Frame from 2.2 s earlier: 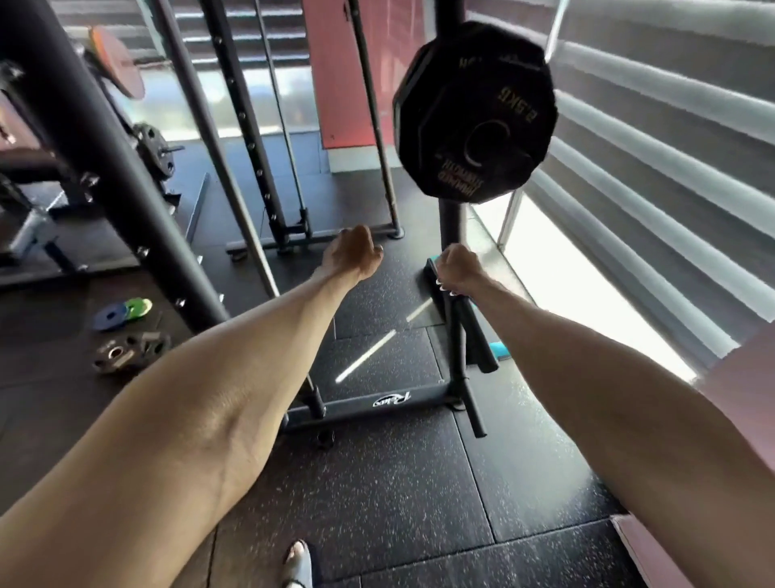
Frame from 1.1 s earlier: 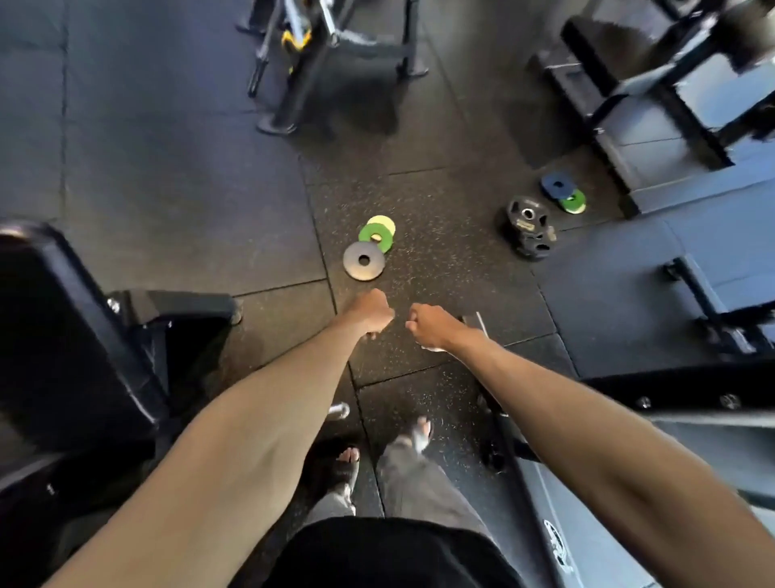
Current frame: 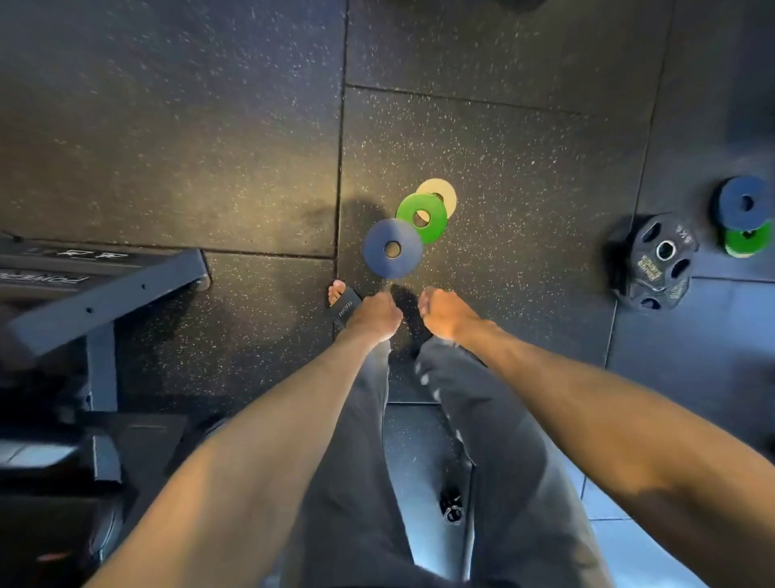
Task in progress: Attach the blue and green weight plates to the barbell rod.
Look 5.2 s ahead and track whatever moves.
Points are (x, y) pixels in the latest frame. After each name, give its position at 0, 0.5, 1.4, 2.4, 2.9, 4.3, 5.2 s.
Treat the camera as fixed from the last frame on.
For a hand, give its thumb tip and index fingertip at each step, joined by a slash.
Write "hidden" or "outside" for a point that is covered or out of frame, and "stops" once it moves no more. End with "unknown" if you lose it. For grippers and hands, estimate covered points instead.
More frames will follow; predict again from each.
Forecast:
blue Rogue weight plate: (392, 249) (392, 249) (388, 243) (380, 229) (384, 232) (670, 385) outside
green Rogue weight plate: (421, 218) (421, 218) (421, 218) (421, 216) (422, 217) (639, 451) outside
left hand: (391, 304)/(388, 311) (407, 252)/(405, 254) (412, 266)/(391, 244) (375, 233)/(373, 227) (380, 234)/(380, 233) (673, 378)/(659, 364) outside
right hand: (433, 308)/(424, 312) (429, 251)/(425, 247) (409, 233)/(416, 250) (424, 250)/(414, 214) (419, 245)/(413, 207) (655, 465)/(662, 453) outside

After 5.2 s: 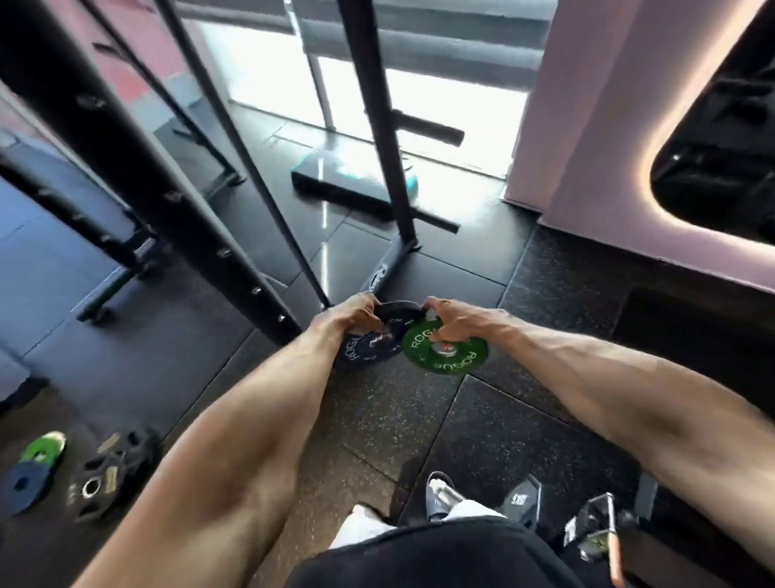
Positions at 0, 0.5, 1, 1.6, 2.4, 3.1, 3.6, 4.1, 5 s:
blue Rogue weight plate: (380, 335) (473, 243) (516, 222) (521, 178) (469, 152) (470, 125) (451, 119) (415, 100) (416, 107)
green Rogue weight plate: (444, 347) (532, 266) (562, 240) (579, 173) (513, 122) (494, 99) (467, 109) (434, 100) (485, 129)
left hand: (389, 330)/(384, 327) (479, 236)/(477, 234) (524, 208)/(526, 206) (525, 164)/(523, 162) (476, 138)/(468, 139) (472, 118)/(467, 117) (440, 114)/(444, 119) (402, 105)/(410, 103) (476, 146)/(471, 153)
right hand: (438, 336)/(426, 307) (523, 260)/(529, 228) (559, 235)/(567, 226) (572, 174)/(560, 159) (503, 132)/(489, 128) (487, 107)/(473, 106) (464, 110)/(448, 106) (435, 99)/(422, 94) (478, 124)/(468, 132)

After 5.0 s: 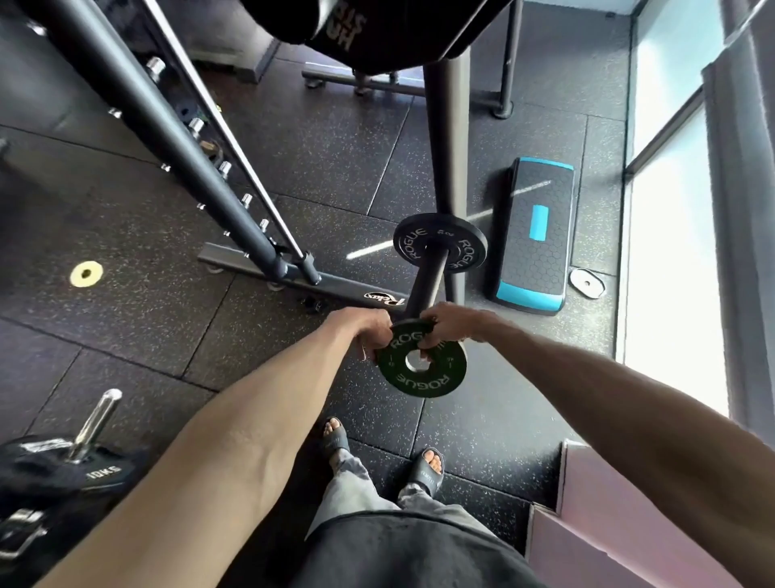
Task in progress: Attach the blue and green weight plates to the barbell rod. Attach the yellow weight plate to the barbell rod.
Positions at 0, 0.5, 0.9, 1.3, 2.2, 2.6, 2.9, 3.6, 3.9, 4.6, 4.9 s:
green Rogue weight plate: (420, 359) (413, 324) (415, 301) (431, 254) hidden hidden hidden hidden hidden hidden hidden
left hand: (385, 350)/(386, 346) (393, 319)/(391, 308) (390, 284)/(389, 286) (416, 252)/(405, 249) (155, 396)/(151, 409) (26, 467)/(42, 474) (0, 420)/(16, 422) outside outside (70, 283)/(68, 289) (72, 280)/(69, 287)
right hand: (424, 343)/(419, 333) (421, 316)/(425, 306) (426, 299)/(432, 291) (451, 259)/(454, 260) (200, 347)/(211, 344) (74, 408)/(92, 409) (36, 380)/(54, 382) outside/(12, 290) outside (86, 266)/(91, 264) (91, 265)/(101, 262)

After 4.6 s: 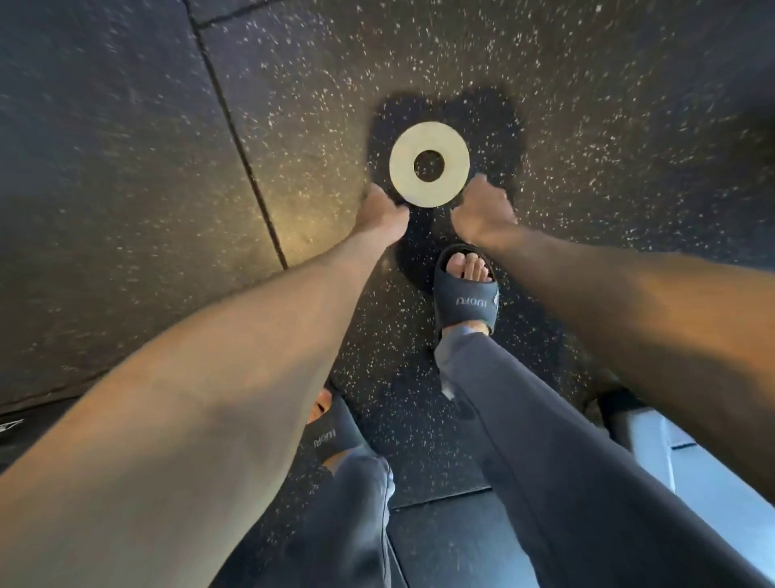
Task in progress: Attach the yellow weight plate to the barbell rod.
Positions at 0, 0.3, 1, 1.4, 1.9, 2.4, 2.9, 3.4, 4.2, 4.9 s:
small pale yellow weight plate: (429, 165) (428, 163) (430, 168) (466, 195) hidden hidden hidden hidden hidden outside
left hand: (398, 206)/(378, 193) (399, 161)/(377, 156) (402, 161)/(383, 155) (432, 184)/(415, 193) unknown
right hand: (464, 211)/(473, 195) (460, 171)/(477, 165) (453, 162)/(465, 170) (513, 186)/(502, 202) outside unknown

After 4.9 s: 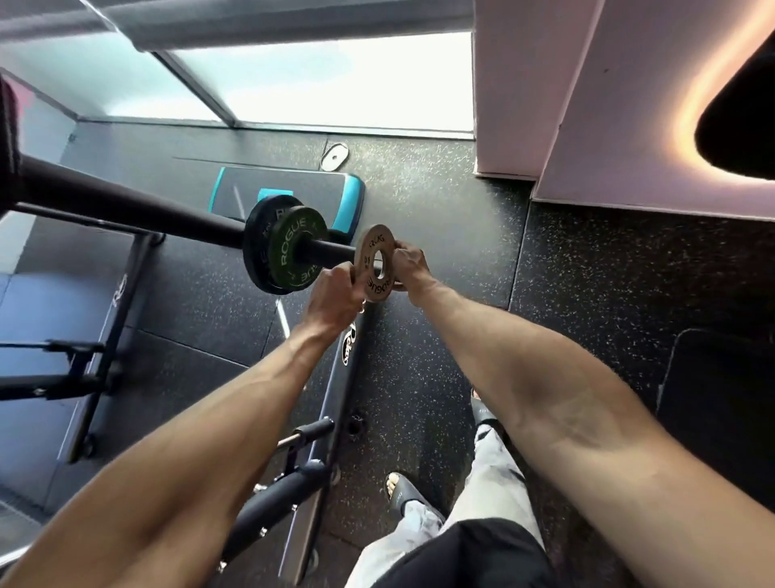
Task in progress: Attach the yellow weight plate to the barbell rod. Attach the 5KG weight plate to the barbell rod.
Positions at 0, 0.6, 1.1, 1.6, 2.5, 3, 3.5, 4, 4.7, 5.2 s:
small pale yellow weight plate: (377, 263) (364, 238) (358, 241) (324, 242) (274, 281) (250, 400) hidden hidden hidden hidden
left hand: (375, 271)/(365, 283) (374, 257)/(367, 267) (363, 265)/(358, 274) (321, 267)/(315, 272) (266, 334)/(268, 341) outside outside outside outside outside
right hand: (393, 257)/(379, 257) (368, 216)/(369, 246) (371, 212)/(369, 247) (342, 218)/(344, 247) (292, 262)/(292, 243) outside outside outside outside outside

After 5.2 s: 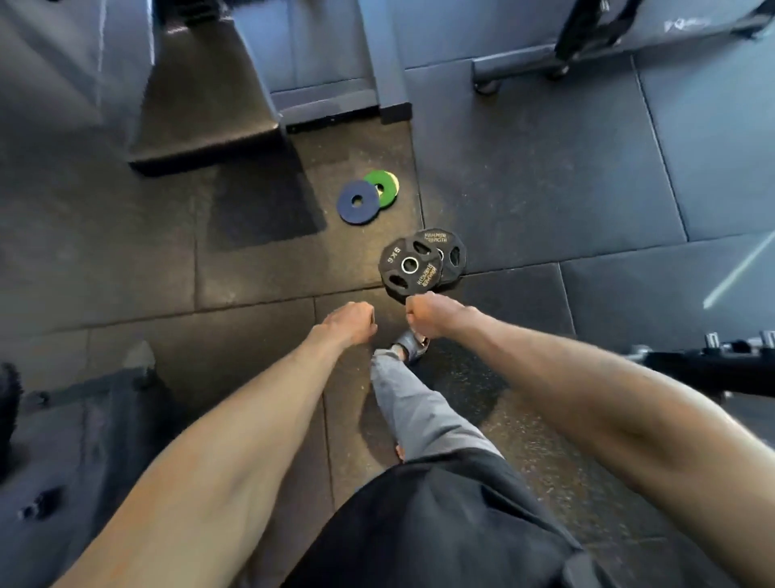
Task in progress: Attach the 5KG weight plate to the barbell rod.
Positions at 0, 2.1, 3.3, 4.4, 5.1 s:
black 5KG Hammer Strength plate: (409, 265) (403, 244) outside outside outside
left hand: (373, 324)/(368, 322) (397, 219)/(390, 225) outside outside outside
right hand: (414, 314)/(415, 317) (404, 266)/(409, 276) outside outside outside

